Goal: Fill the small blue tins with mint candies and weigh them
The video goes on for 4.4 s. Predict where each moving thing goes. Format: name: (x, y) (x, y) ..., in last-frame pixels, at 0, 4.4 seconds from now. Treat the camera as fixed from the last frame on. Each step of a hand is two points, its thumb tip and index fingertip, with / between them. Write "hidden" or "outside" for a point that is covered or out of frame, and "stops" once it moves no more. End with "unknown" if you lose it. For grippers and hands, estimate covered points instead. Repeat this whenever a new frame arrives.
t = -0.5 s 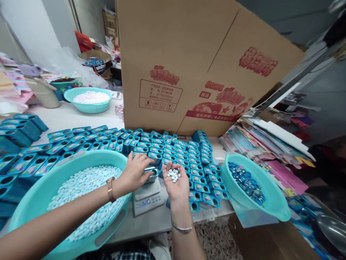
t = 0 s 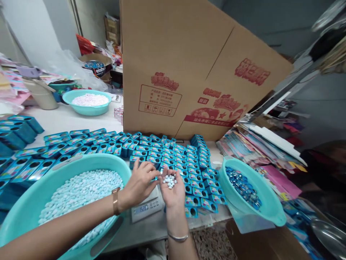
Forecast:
handful of mint candies: (170, 181) (203, 201)
left hand: (158, 180)/(162, 176) (154, 189)/(150, 181)
right hand: (177, 171)/(176, 173) (208, 192)/(211, 193)

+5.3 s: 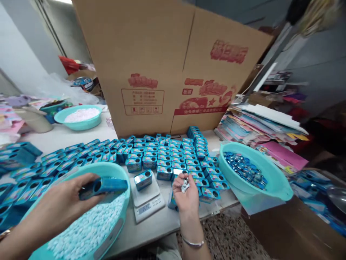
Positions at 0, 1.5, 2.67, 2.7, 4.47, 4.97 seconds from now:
handful of mint candies: (185, 186) (139, 186) (116, 198) (121, 196) (169, 176) (167, 173)
small blue tin: (144, 180) (104, 186) (79, 194) (83, 192) (137, 176) (137, 177)
right hand: (188, 174)/(187, 176) (145, 172)/(142, 175) (122, 182)/(118, 186) (127, 180)/(123, 184) (171, 165)/(171, 167) (170, 162)/(169, 165)

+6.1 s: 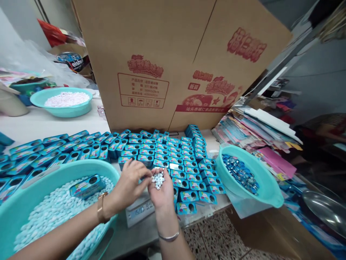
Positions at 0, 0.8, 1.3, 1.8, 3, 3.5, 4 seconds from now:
handful of mint candies: (158, 179) (170, 184) (163, 185) (157, 186) (183, 190) (167, 180) (163, 175)
small blue tin: hidden (140, 178) outside hidden hidden hidden hidden
small blue tin: (87, 187) (87, 187) (87, 187) (87, 187) (139, 182) stops
left hand: (149, 177)/(150, 178) (137, 189)/(140, 179) outside outside (142, 189)/(141, 169) unknown
right hand: (164, 168)/(163, 171) (166, 175)/(171, 173) unknown

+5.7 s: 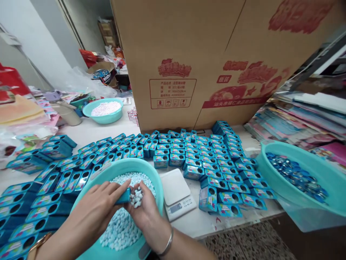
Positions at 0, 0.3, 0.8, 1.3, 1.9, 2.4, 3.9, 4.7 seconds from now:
handful of mint candies: (136, 198) (137, 196) (165, 181) (219, 183) (213, 184) (203, 177) (142, 192) (149, 191)
small blue tin: (122, 196) (123, 196) (138, 189) (176, 177) (173, 179) (173, 179) (125, 195) (127, 193)
left hand: (121, 203)/(133, 183) (123, 206)/(135, 184) (138, 196)/(138, 170) (176, 181)/(178, 169) (140, 185)/(128, 164) unknown
right hand: (143, 181)/(138, 188) (142, 180)/(139, 187) (169, 165)/(168, 168) (222, 171)/(224, 174) (214, 171)/(215, 173) (204, 164)/(204, 167) (146, 176)/(143, 181) (154, 176)/(152, 179)

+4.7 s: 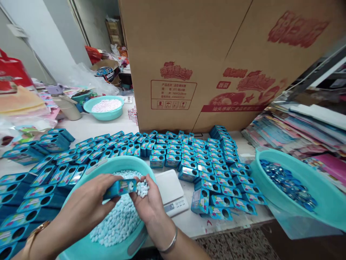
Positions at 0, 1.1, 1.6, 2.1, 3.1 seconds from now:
handful of mint candies: (142, 188) (212, 182) (205, 177) (194, 173) (201, 175)
small blue tin: (121, 188) (170, 178) (170, 178) (172, 174) (171, 175)
left hand: (119, 195)/(123, 179) (134, 182)/(121, 160) (125, 185)/(114, 165) (178, 174)/(181, 167) (175, 170)/(174, 171)
right hand: (148, 173)/(146, 177) (216, 171)/(215, 173) (208, 167)/(208, 170) (200, 164)/(198, 165) (207, 167)/(206, 168)

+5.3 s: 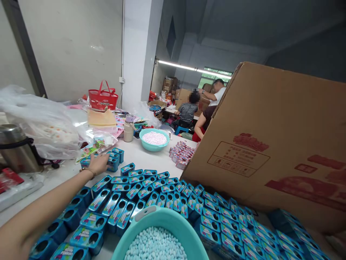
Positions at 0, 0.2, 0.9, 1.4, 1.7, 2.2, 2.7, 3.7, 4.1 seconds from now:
small blue tin: hidden hidden (113, 157) outside outside outside outside outside outside
left hand: (114, 160)/(113, 156) (110, 166)/(112, 162) (120, 158)/(117, 153) outside outside outside/(211, 242) outside outside outside

